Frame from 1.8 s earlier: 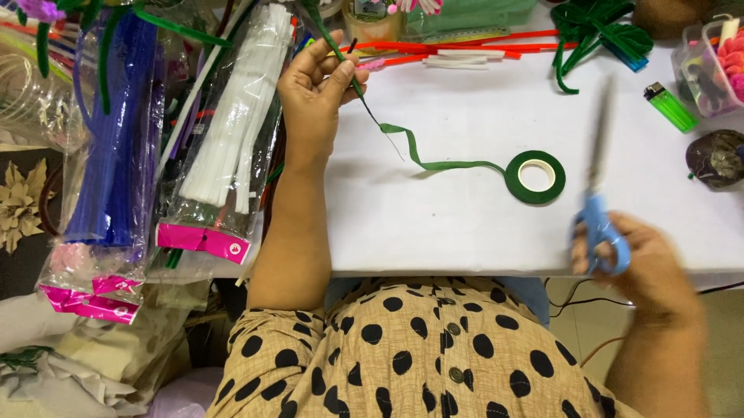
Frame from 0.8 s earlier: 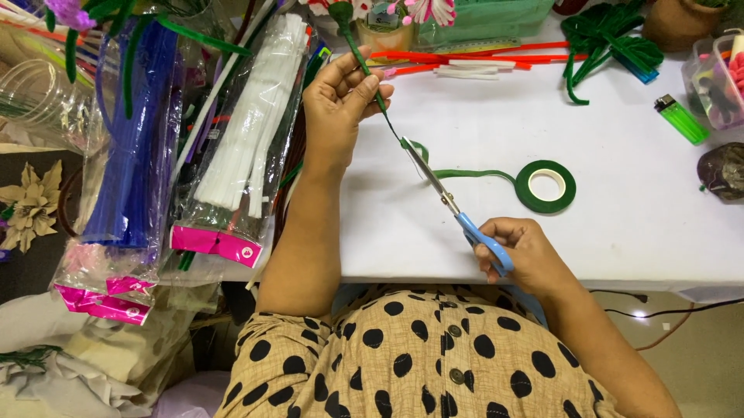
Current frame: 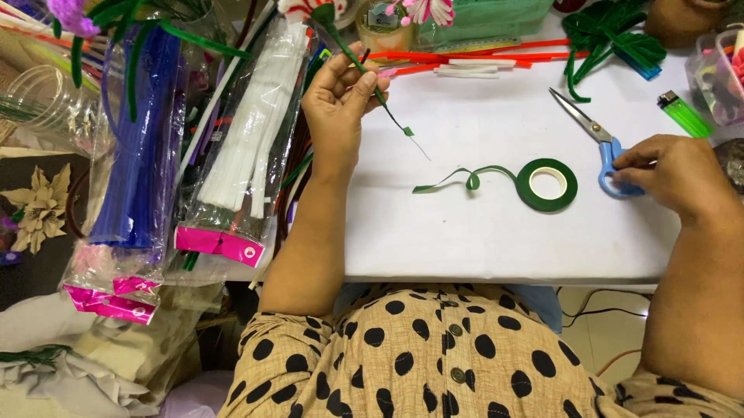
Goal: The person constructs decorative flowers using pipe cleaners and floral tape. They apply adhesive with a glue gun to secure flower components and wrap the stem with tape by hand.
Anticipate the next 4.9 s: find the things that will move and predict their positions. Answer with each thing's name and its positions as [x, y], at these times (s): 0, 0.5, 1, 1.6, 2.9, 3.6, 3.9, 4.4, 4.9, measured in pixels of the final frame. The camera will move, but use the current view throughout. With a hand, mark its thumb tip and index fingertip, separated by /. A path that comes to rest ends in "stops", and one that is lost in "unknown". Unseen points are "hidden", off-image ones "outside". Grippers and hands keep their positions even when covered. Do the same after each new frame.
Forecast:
green floral tape roll: [546, 185] [529, 178] [546, 121] stops
red and white pipe-cleaner flower with green stem: [329, 26] [319, 22] [324, 26] [317, 28] [334, 56] [346, 42] [343, 49] [330, 48] [343, 55]
left hand: [372, 75]/[361, 47] [370, 73]/[356, 46] [381, 79]/[368, 52] [374, 79]/[361, 50] [391, 90]/[384, 71] [401, 93]/[390, 68] [396, 94]/[382, 62] [393, 91]/[375, 60] [399, 99]/[377, 68]
right hand: [615, 175]/[618, 162] [528, 200]/[515, 150] [438, 128]/[445, 116] [430, 139]/[437, 132] [435, 136]/[434, 140] [438, 139]/[445, 150] [440, 143]/[443, 151] [449, 132]/[431, 135] [436, 133]/[433, 119]

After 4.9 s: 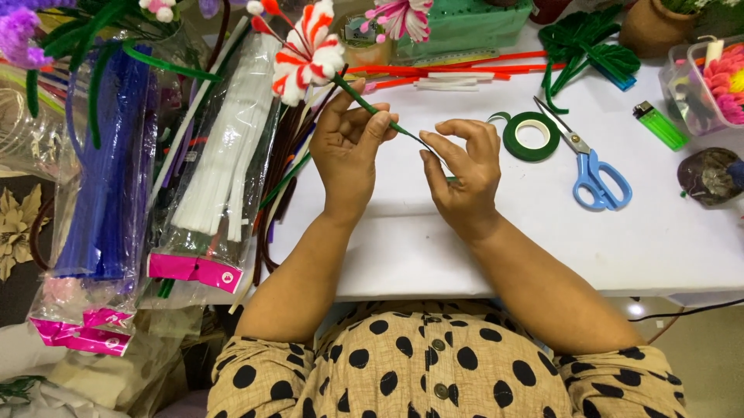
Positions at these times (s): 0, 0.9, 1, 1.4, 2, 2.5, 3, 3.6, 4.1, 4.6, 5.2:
red and white pipe-cleaner flower with green stem: [328, 71] [303, 62] [302, 63] [311, 63] [324, 53] [349, 43] [332, 47] [354, 61] [326, 50] [312, 42] [359, 39]
left hand: [385, 113]/[363, 83] [365, 100]/[346, 72] [365, 100]/[346, 73] [372, 103]/[354, 75] [376, 106]/[359, 92] [390, 112]/[374, 91] [377, 104]/[369, 82] [376, 108]/[381, 98] [375, 105]/[379, 90] [357, 96]/[363, 77] [380, 112]/[392, 92]
right hand: [424, 147]/[420, 134] [422, 157]/[424, 134] [422, 158]/[422, 137] [426, 151]/[430, 149] [416, 160]/[421, 164] [418, 158]/[423, 161] [412, 166]/[415, 167] [407, 167]/[413, 170] [400, 172]/[404, 173] [422, 149]/[403, 156] [397, 178]/[398, 187]

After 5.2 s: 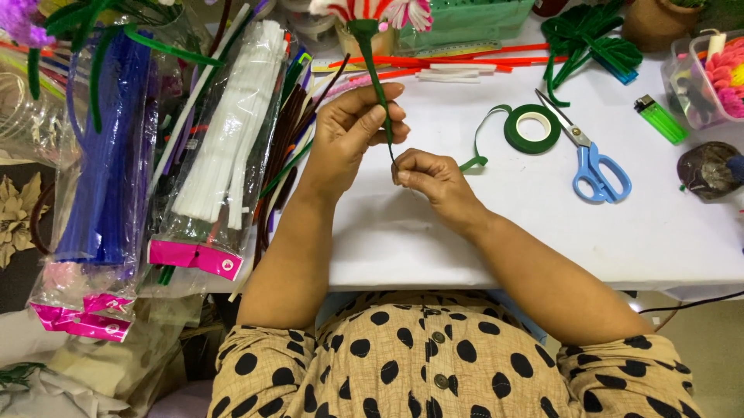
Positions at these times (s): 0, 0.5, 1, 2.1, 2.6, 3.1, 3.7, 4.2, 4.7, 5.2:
red and white pipe-cleaner flower with green stem: [364, 33] [367, 34] [440, 92] [406, 136] [415, 133] [413, 141] [412, 145] [418, 151] [430, 162] [405, 128]
left hand: [384, 106]/[396, 87] [382, 103]/[393, 81] [433, 141]/[448, 130] [398, 130]/[388, 138] [418, 121]/[411, 109] [417, 127]/[407, 130] [413, 134]/[399, 142] [421, 145]/[403, 151] [437, 157]/[419, 156] [404, 136]/[387, 132]
right hand: [399, 173]/[401, 182] [412, 144]/[406, 137] [431, 109]/[440, 106] [489, 112]/[468, 106] [445, 121]/[444, 134] [429, 142]/[438, 156] [429, 156]/[438, 163] [448, 147]/[449, 151] [466, 118]/[457, 140] [442, 147]/[431, 162]

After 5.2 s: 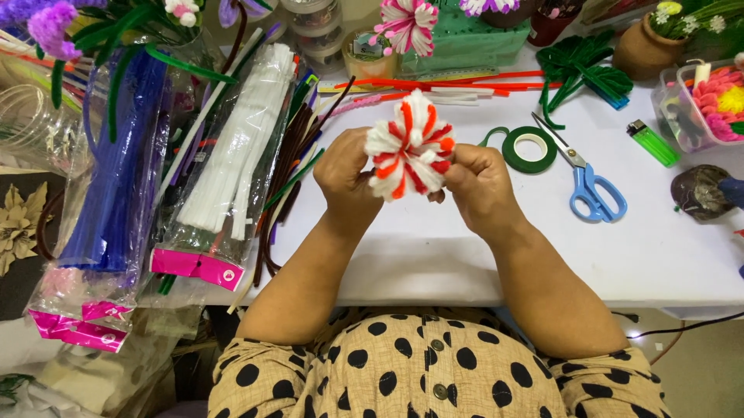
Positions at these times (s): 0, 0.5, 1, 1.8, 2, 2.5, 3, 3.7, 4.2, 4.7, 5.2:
red and white pipe-cleaner flower with green stem: [409, 149] [418, 156] [415, 152] [409, 140] [414, 142] [403, 129] [413, 136] [337, 98] [266, 77] [327, 101] [363, 107]
left hand: [409, 155]/[392, 152] [420, 158]/[409, 150] [411, 151]/[390, 168] [406, 140]/[393, 152] [406, 139]/[395, 153] [407, 141]/[388, 155] [419, 148]/[401, 155] [361, 109]/[357, 119] [276, 85]/[291, 91] [328, 112]/[323, 109] [366, 118]/[351, 105]
right hand: [443, 167]/[433, 181] [437, 157]/[438, 164] [437, 155]/[433, 163] [423, 157]/[447, 133] [470, 133]/[473, 137] [530, 96]/[525, 108] [455, 162]/[461, 132] [445, 130]/[440, 110] [431, 143]/[424, 141] [454, 151]/[451, 141] [504, 54]/[509, 39]

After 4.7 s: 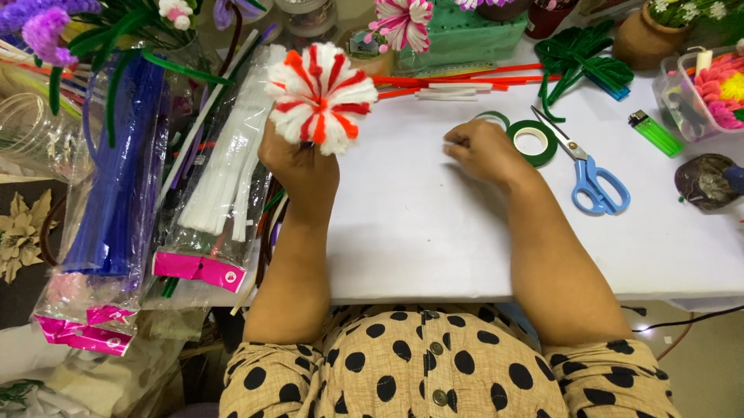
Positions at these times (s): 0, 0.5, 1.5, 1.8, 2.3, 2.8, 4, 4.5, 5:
red and white pipe-cleaner flower with green stem: [321, 102] [357, 107] [406, 147] [393, 140] [343, 109] [358, 110] [347, 93] [373, 104] [402, 118]
left hand: [323, 113]/[318, 109] [361, 118]/[345, 106] [387, 135]/[393, 129] [374, 131]/[375, 126] [352, 115]/[350, 123] [355, 120]/[351, 124] [352, 110]/[354, 119] [382, 127]/[387, 127] [405, 145]/[409, 147]
right hand: [452, 148]/[449, 139] [499, 49]/[503, 34] [429, 94]/[426, 86] [438, 89]/[433, 82] [449, 102]/[445, 95] [369, 139]/[366, 121] [366, 181]/[363, 173] [438, 63]/[434, 54] [431, 74]/[432, 66]

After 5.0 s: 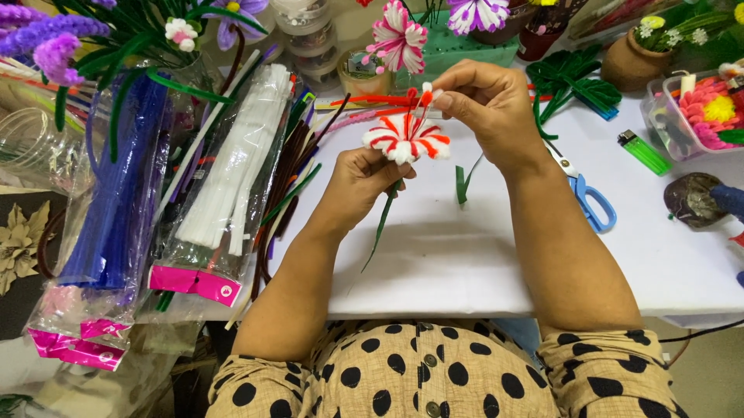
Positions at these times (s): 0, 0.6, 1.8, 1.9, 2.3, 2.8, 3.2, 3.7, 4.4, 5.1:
red and white pipe-cleaner flower with green stem: [405, 139] [408, 146] [408, 146] [405, 148] [410, 152] [413, 156] [417, 159] [422, 164] [360, 112] [405, 138]
left hand: [407, 165]/[410, 167] [411, 172]/[414, 171] [409, 173]/[412, 172] [406, 172]/[409, 169] [399, 175]/[396, 177] [402, 176]/[403, 173] [406, 178]/[406, 175] [411, 183]/[406, 184] [363, 128]/[359, 130] [388, 142]/[384, 132]
right hand: [433, 98]/[433, 90] [443, 103]/[438, 104] [448, 94]/[436, 95] [471, 78]/[452, 70] [466, 83]/[466, 77] [448, 117]/[448, 102] [445, 119]/[448, 110] [442, 118]/[451, 115] [472, 165]/[463, 156] [447, 117]/[451, 105]

